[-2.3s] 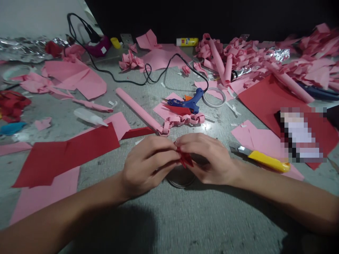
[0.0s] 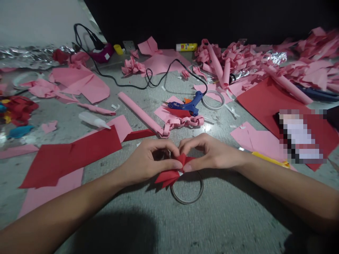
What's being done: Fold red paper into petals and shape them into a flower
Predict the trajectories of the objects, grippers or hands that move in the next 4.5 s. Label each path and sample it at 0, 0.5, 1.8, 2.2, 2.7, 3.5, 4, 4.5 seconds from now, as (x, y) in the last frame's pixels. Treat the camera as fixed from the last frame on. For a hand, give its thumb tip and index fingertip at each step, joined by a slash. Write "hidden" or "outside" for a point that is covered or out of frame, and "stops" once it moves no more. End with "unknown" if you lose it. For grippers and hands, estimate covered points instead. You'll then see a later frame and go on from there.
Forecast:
red folded paper flower: (177, 169) (179, 165) (183, 166) (181, 163) (181, 163) (180, 146) (174, 140) (180, 145)
left hand: (183, 164)/(178, 164) (184, 167)/(182, 168) (185, 167)/(181, 168) (183, 160)/(181, 160) (182, 156)/(179, 160) (156, 130)/(169, 129) (169, 137)/(169, 128) (178, 151)/(175, 135)
right hand: (182, 173)/(181, 167) (182, 166)/(182, 163) (184, 174)/(185, 170) (183, 160)/(183, 162) (186, 163)/(183, 161) (185, 147)/(185, 146) (186, 142)/(182, 137) (173, 157)/(170, 136)

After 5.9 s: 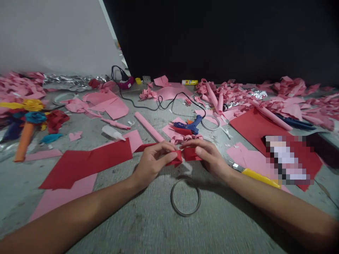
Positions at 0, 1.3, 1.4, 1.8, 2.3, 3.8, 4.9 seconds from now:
red folded paper flower: (184, 155) (187, 173) (187, 173) (188, 171) (184, 158) (187, 172) (188, 175)
left hand: (178, 154)/(176, 155) (185, 165)/(183, 168) (185, 165)/(182, 168) (185, 165)/(183, 169) (179, 155)/(178, 158) (183, 165)/(183, 168) (184, 165)/(183, 169)
right hand: (193, 149)/(184, 146) (186, 178)/(186, 175) (186, 178)/(186, 174) (184, 180)/(189, 176) (181, 164)/(181, 150) (187, 168)/(184, 161) (187, 175)/(188, 176)

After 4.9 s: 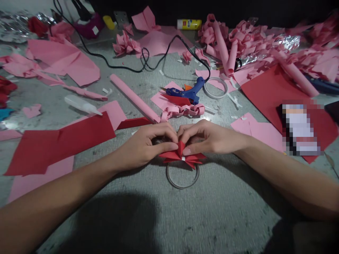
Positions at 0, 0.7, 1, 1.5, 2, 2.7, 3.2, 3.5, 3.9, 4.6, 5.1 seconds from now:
red folded paper flower: (182, 156) (183, 158) (181, 151) (181, 154) (174, 135) (176, 143) (177, 153) (179, 161) stops
left hand: (178, 144)/(176, 149) (179, 146)/(176, 150) (180, 148)/(177, 148) (178, 145)/(176, 146) (175, 135)/(171, 121) (170, 147)/(173, 145) (180, 150)/(169, 152) (180, 149)/(172, 151) (180, 153)/(174, 152) (178, 148)/(173, 149) (178, 150)/(174, 153)
right hand: (182, 156)/(183, 156) (185, 162)/(185, 158) (179, 156)/(181, 151) (177, 155)/(177, 150) (177, 137)/(182, 129) (181, 147)/(179, 148) (177, 156)/(183, 148) (177, 160)/(179, 152) (176, 158)/(180, 153) (178, 153)/(178, 150) (176, 154)/(178, 153)

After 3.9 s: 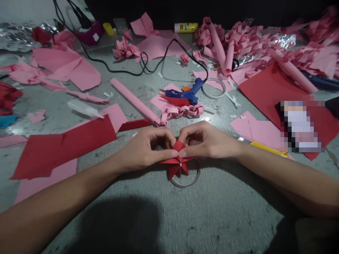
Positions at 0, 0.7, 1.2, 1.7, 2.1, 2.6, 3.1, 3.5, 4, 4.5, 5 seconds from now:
red folded paper flower: (179, 160) (178, 157) (177, 159) (177, 158) (178, 159) (177, 158) (176, 156) (174, 156) (173, 157) (175, 154) (173, 141)
left hand: (180, 153)/(174, 152) (178, 148)/(173, 149) (179, 150)/(175, 153) (177, 147)/(175, 152) (172, 151)/(171, 154) (171, 148)/(169, 154) (169, 147)/(166, 153) (173, 145)/(172, 150) (174, 144)/(175, 148) (171, 145)/(174, 148) (176, 144)/(175, 133)
right hand: (176, 158)/(180, 152) (178, 153)/(178, 150) (176, 154)/(179, 153) (180, 152)/(178, 150) (182, 154)/(177, 152) (181, 150)/(180, 152) (182, 147)/(182, 151) (181, 146)/(177, 150) (181, 147)/(180, 151) (182, 145)/(180, 149) (181, 135)/(181, 139)

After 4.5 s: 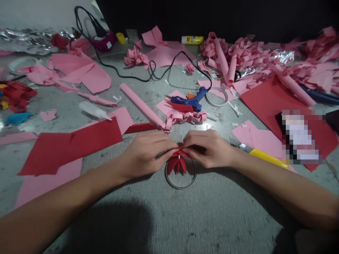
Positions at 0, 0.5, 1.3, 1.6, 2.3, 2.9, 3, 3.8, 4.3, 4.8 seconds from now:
red folded paper flower: (179, 158) (177, 146) (176, 139) (173, 135) (180, 142) (183, 155) (182, 154) (181, 156) (180, 157) (180, 154)
left hand: (176, 149)/(178, 152) (180, 149)/(180, 138) (178, 143)/(173, 125) (175, 139)/(169, 128) (176, 147)/(182, 136) (181, 155)/(176, 156) (180, 155)/(179, 153) (181, 153)/(179, 154) (182, 151)/(179, 152) (181, 151)/(179, 150)
right hand: (186, 150)/(184, 154) (186, 140)/(185, 144) (183, 149)/(181, 141) (181, 144)/(179, 125) (183, 149)/(181, 141) (180, 161)/(183, 159) (180, 159)/(183, 157) (178, 160)/(182, 157) (181, 156)/(181, 156) (182, 151)/(180, 153)

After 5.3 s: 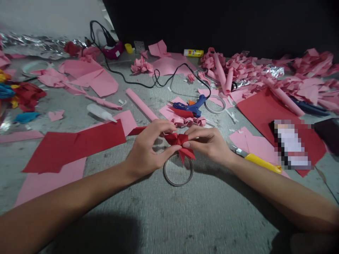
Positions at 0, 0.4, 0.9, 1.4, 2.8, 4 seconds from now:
red folded paper flower: (180, 145) (180, 144) (179, 139) (176, 139) (184, 168) (183, 161)
left hand: (180, 145)/(178, 135) (175, 146)/(179, 143) (175, 141)/(171, 130) (181, 147)/(180, 141) (183, 163)/(182, 162) (182, 155)/(179, 157)
right hand: (183, 145)/(183, 145) (181, 149)/(180, 147) (187, 140)/(185, 141) (184, 139)/(184, 140) (180, 161)/(184, 159) (180, 159)/(183, 158)

